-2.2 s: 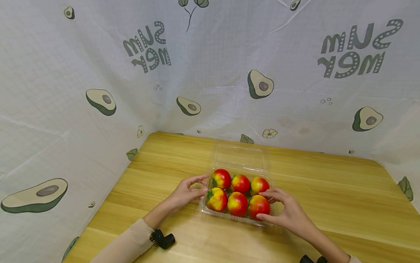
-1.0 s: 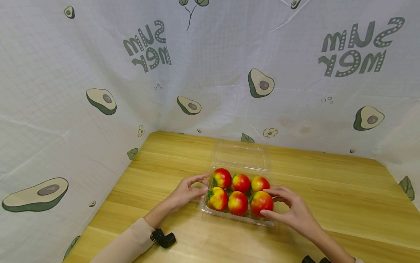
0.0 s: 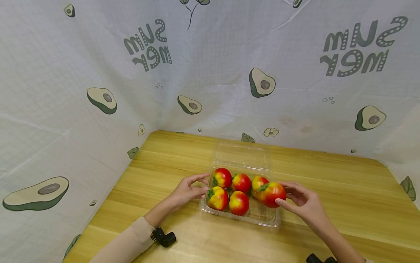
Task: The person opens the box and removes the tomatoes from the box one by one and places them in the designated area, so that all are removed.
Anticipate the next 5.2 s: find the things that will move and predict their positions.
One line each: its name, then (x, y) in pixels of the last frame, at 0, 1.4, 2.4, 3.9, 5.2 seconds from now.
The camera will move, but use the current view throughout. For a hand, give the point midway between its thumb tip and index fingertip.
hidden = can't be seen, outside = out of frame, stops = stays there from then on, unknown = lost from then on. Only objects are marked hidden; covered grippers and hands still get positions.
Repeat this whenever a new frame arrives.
red and yellow tomato: (272, 194) (290, 181) (292, 176) (290, 177) (293, 179)
right hand: (286, 194) (307, 182) (309, 178) (304, 178) (306, 182)

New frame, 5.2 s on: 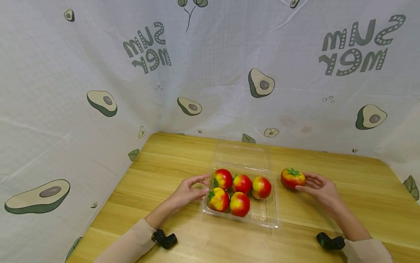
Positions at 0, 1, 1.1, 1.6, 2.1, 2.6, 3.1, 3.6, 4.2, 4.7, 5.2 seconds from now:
right hand: (307, 182) (310, 183) (311, 183) (313, 183) (316, 181) (322, 177) (313, 177) (299, 184) (282, 191) (267, 197) (255, 200)

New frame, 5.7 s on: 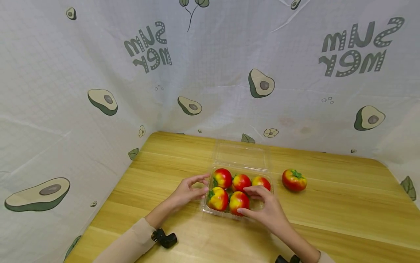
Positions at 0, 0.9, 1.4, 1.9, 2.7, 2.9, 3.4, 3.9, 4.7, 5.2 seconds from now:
red and yellow tomato: (240, 203) (240, 203) (240, 203) (241, 203) (242, 202) (243, 202) (244, 200) (248, 197) (264, 190) (277, 186)
right hand: (248, 202) (244, 204) (246, 204) (246, 201) (249, 202) (250, 202) (253, 200) (260, 197) (280, 192) (293, 189)

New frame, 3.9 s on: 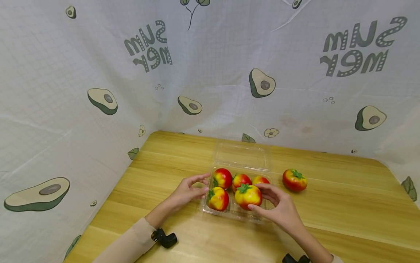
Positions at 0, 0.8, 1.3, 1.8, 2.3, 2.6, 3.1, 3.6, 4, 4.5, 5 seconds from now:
red and yellow tomato: (248, 197) (265, 190) (277, 186) (292, 182) (307, 179) (313, 178) (319, 176) (321, 177) (322, 177) (322, 180) (320, 181)
right hand: (260, 197) (280, 192) (293, 189) (309, 186) (324, 181) (330, 179) (336, 178) (339, 178) (339, 181) (338, 183) (335, 183)

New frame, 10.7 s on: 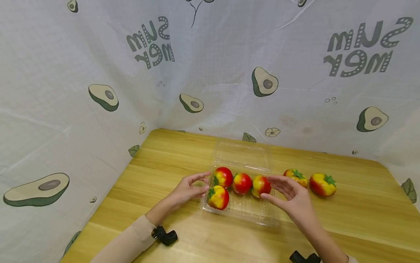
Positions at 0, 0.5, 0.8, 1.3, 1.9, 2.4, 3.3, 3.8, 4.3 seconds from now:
right hand: (275, 188) (251, 195) (242, 198) (233, 198) (229, 199) stops

